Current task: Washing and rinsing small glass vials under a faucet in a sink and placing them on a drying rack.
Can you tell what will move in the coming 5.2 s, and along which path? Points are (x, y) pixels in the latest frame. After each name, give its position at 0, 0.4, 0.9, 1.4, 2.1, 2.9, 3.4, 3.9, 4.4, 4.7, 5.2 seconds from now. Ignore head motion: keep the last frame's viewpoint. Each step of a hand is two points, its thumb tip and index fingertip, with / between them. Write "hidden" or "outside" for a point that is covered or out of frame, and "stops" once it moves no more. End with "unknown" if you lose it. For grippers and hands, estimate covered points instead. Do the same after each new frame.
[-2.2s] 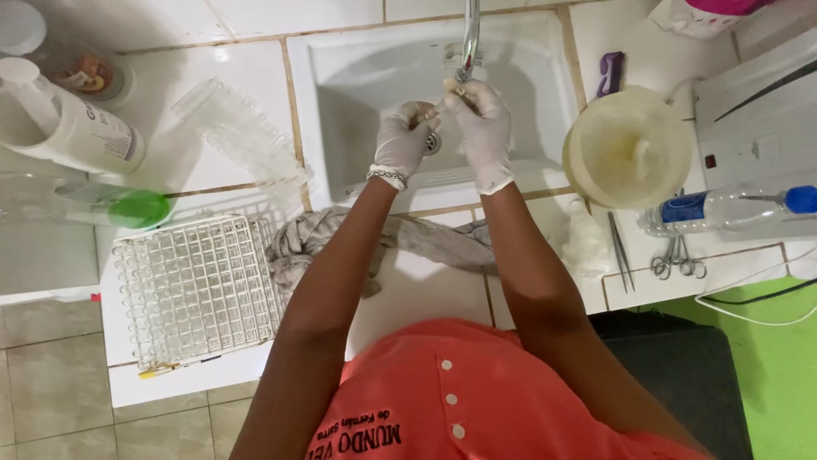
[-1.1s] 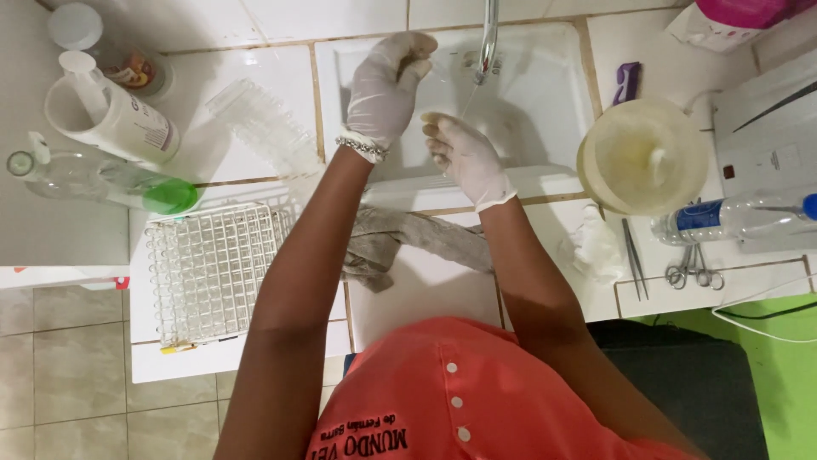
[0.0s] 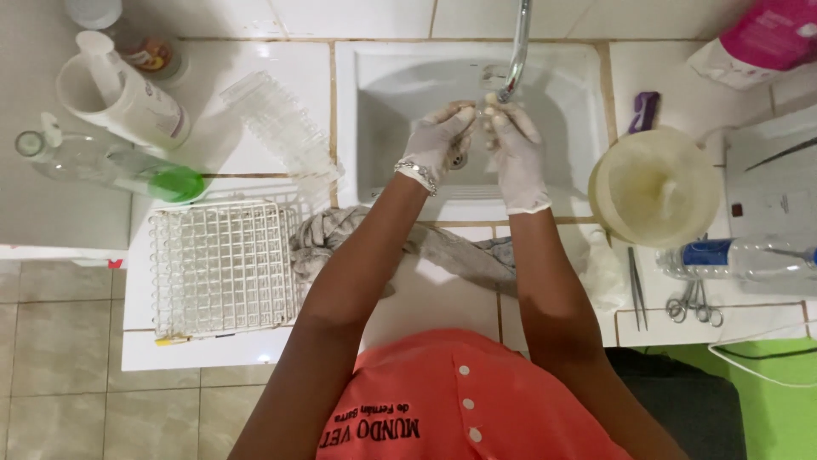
small clear glass vial: (480, 111) (474, 145) (401, 173) (167, 216) hidden hidden hidden hidden hidden hidden hidden
small clear glass vial: hidden hidden hidden hidden hidden hidden hidden (262, 106) (399, 116) (480, 122) (473, 127)
left hand: (472, 111)/(469, 106) (470, 165)/(464, 152) (401, 176)/(405, 183) (167, 221)/(168, 203) (209, 234)/(206, 231) (239, 143)/(224, 122) (239, 110)/(234, 116) (240, 107)/(234, 108) (399, 143)/(404, 135) (479, 138)/(483, 129) (465, 141)/(468, 136)
right hand: (493, 111)/(494, 103) (465, 146)/(478, 137) (430, 167)/(441, 154) (427, 179)/(420, 171) (424, 177)/(421, 169) (360, 133)/(353, 127) (284, 88)/(279, 84) (271, 86)/(274, 84) (401, 105)/(418, 102) (481, 109)/(505, 108) (479, 108)/(501, 102)

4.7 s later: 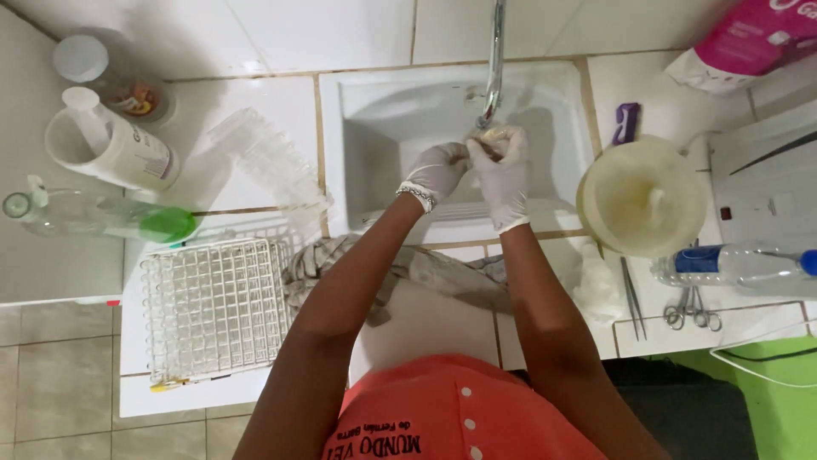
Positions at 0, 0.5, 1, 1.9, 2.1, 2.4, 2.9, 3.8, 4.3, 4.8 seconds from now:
small clear glass vial: (470, 149) (463, 155) (476, 144) (454, 151) (451, 162) (462, 162) (464, 158) (459, 163) (463, 154) (466, 153)
left hand: (470, 164)/(473, 155) (456, 167)/(459, 161) (469, 134)/(463, 132) (452, 161)/(450, 152) (431, 189)/(431, 186) (427, 200)/(429, 195) (422, 202)/(421, 196) (419, 205)/(423, 197) (423, 202)/(425, 197) (476, 148)/(471, 135)
right hand: (469, 138)/(493, 135) (468, 140)/(488, 133) (477, 154)/(494, 147) (460, 140)/(469, 138) (459, 143)/(471, 136) (463, 149)/(472, 139) (468, 146)/(477, 137) (461, 153)/(467, 144) (462, 149)/(472, 141) (473, 149)/(471, 148)

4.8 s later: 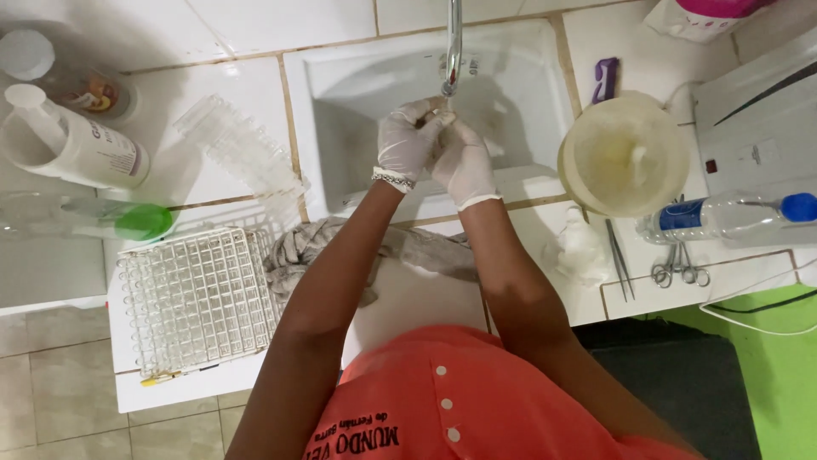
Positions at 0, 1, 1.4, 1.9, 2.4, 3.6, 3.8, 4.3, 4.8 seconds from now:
left hand: (450, 111)/(445, 98) (421, 128)/(423, 119) (441, 140)/(444, 132) (433, 129)/(435, 130) (416, 96)/(430, 88) (419, 138)/(427, 132) (431, 137)/(437, 133) (432, 124)/(434, 122) (425, 98)/(424, 95)
right hand: (447, 112)/(445, 112) (448, 104)/(450, 106) (436, 112)/(447, 99) (450, 105)/(453, 94) (440, 134)/(447, 117) (441, 108)/(457, 78) (442, 106)/(461, 75) (445, 104)/(453, 80) (444, 121)/(442, 106)

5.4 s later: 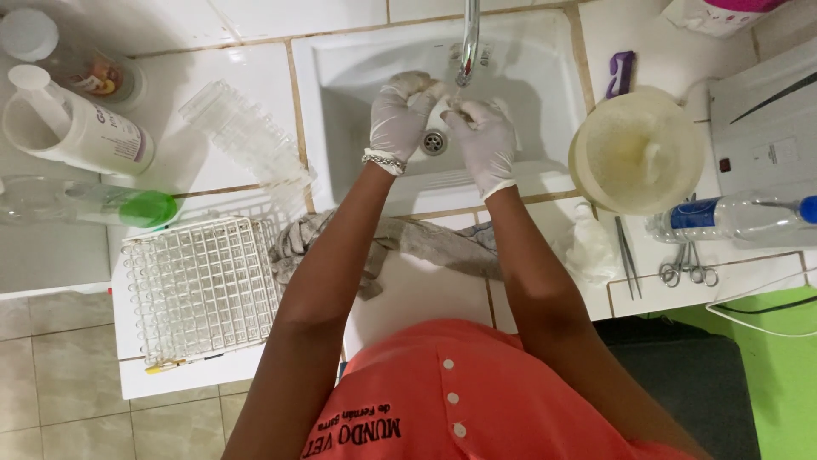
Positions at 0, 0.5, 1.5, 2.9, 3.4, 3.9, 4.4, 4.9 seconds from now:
small clear glass vial: (446, 101) (446, 100) (446, 118) (435, 147) (344, 171) (167, 229) hidden hidden
left hand: (439, 87)/(437, 88) (461, 107)/(448, 86) (436, 133)/(436, 133) (447, 169)/(432, 159) (343, 192)/(337, 199) (169, 234)/(170, 226) (167, 236)/(136, 235) (168, 223)/(143, 238)
right hand: (446, 113)/(447, 105) (457, 118)/(447, 108) (445, 97)/(456, 85) (432, 163)/(439, 149) (420, 170)/(414, 156) (412, 176)/(403, 163) (409, 173)/(402, 159) (406, 176)/(398, 164)

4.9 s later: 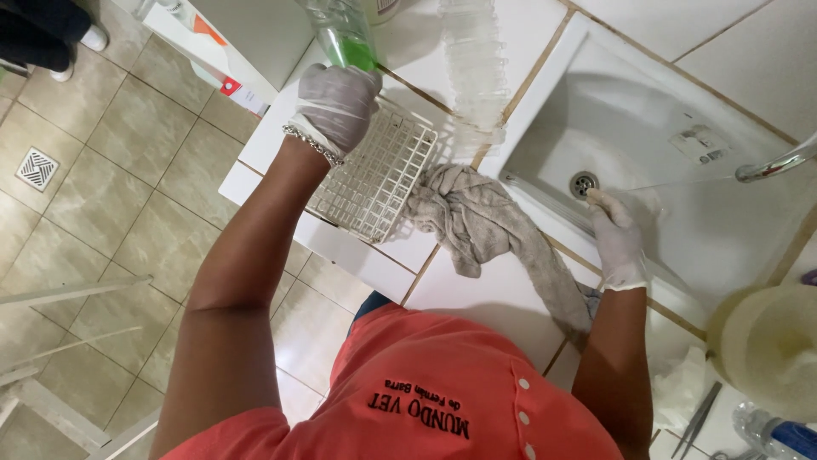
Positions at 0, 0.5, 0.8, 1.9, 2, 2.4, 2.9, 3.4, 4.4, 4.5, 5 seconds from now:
small clear glass vial: hidden hidden hidden (473, 37) (470, 38) (564, 106) (672, 188) (674, 184) (688, 177) (687, 178) (656, 172)
left hand: (374, 88)/(340, 82) (371, 94)/(373, 100) (375, 84)/(382, 90) (449, 42)/(447, 36) (448, 34)/(448, 32) (541, 126)/(545, 121) (602, 210)/(609, 204) (598, 198)/(604, 197) (711, 190)/(715, 177) (697, 191)/(706, 184) (668, 167)/(671, 158)
right hand: (593, 208)/(588, 192) (593, 209)/(589, 192) (594, 208)/(588, 193) (503, 32)/(500, 27) (495, 28)/(501, 24) (587, 95)/(602, 97) (692, 176)/(710, 171) (685, 171)/(706, 167) (688, 187)/(680, 185) (688, 180)/(681, 178) (671, 175)/(666, 174)

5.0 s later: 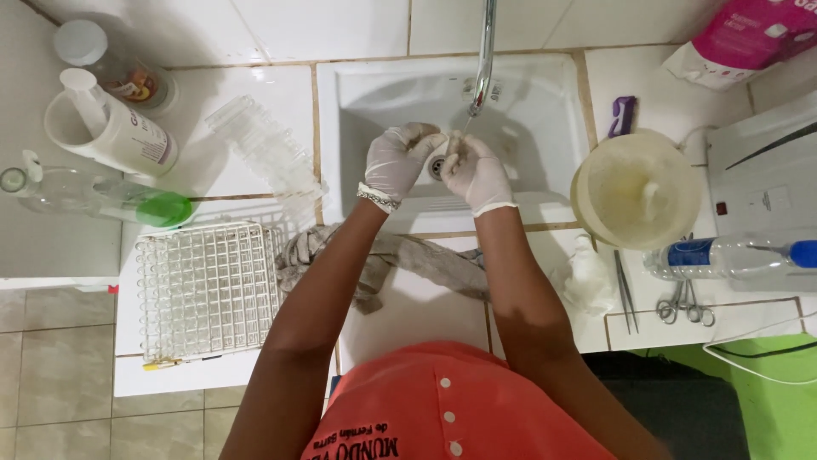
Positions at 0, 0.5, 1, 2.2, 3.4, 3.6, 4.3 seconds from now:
small clear glass vial: (447, 142) (464, 136) (448, 148) (440, 156) (465, 141) (463, 136) (459, 147)
left hand: (440, 138)/(439, 129) (464, 138)/(466, 121) (436, 169)/(434, 169) (427, 171)/(429, 173) (459, 132)/(465, 124) (456, 135)/(461, 123) (422, 180)/(426, 176)
right hand: (465, 134)/(462, 135) (469, 134)/(467, 135) (458, 129)/(467, 118) (449, 143)/(457, 137) (470, 143)/(444, 153) (471, 139)/(451, 146) (460, 131)/(468, 120)

